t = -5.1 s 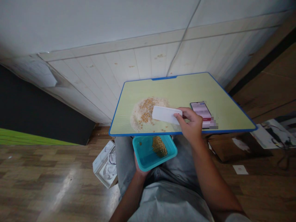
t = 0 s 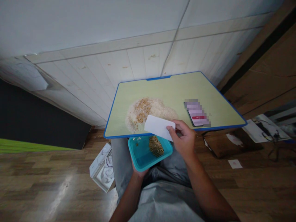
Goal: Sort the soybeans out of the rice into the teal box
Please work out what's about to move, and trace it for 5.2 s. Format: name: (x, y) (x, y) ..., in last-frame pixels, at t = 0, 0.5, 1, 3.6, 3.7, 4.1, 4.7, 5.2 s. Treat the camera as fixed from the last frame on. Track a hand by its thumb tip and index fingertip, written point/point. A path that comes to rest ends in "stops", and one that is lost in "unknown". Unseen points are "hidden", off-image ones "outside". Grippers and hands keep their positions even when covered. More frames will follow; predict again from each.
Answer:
white plastic scraper card: (160, 128) (165, 122) (168, 122) (153, 126) (153, 126) (159, 122) (167, 118) (169, 112)
right hand: (168, 127)/(168, 125) (173, 122)/(174, 120) (176, 121)/(176, 119) (162, 123)/(160, 123) (161, 124)/(159, 124) (166, 123)/(166, 121) (175, 118)/(176, 117) (176, 113)/(176, 111)

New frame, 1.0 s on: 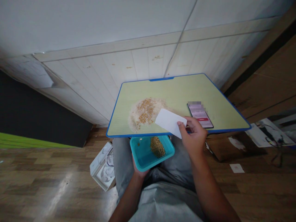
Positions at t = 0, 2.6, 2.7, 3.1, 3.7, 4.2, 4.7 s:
white plastic scraper card: (171, 123) (156, 126) (156, 126) (162, 123) (170, 119) (172, 113) (167, 112)
right hand: (179, 123)/(179, 120) (165, 124)/(163, 124) (164, 125)/(162, 124) (169, 123)/(169, 122) (178, 119)/(179, 118) (179, 114)/(180, 112) (174, 113)/(174, 112)

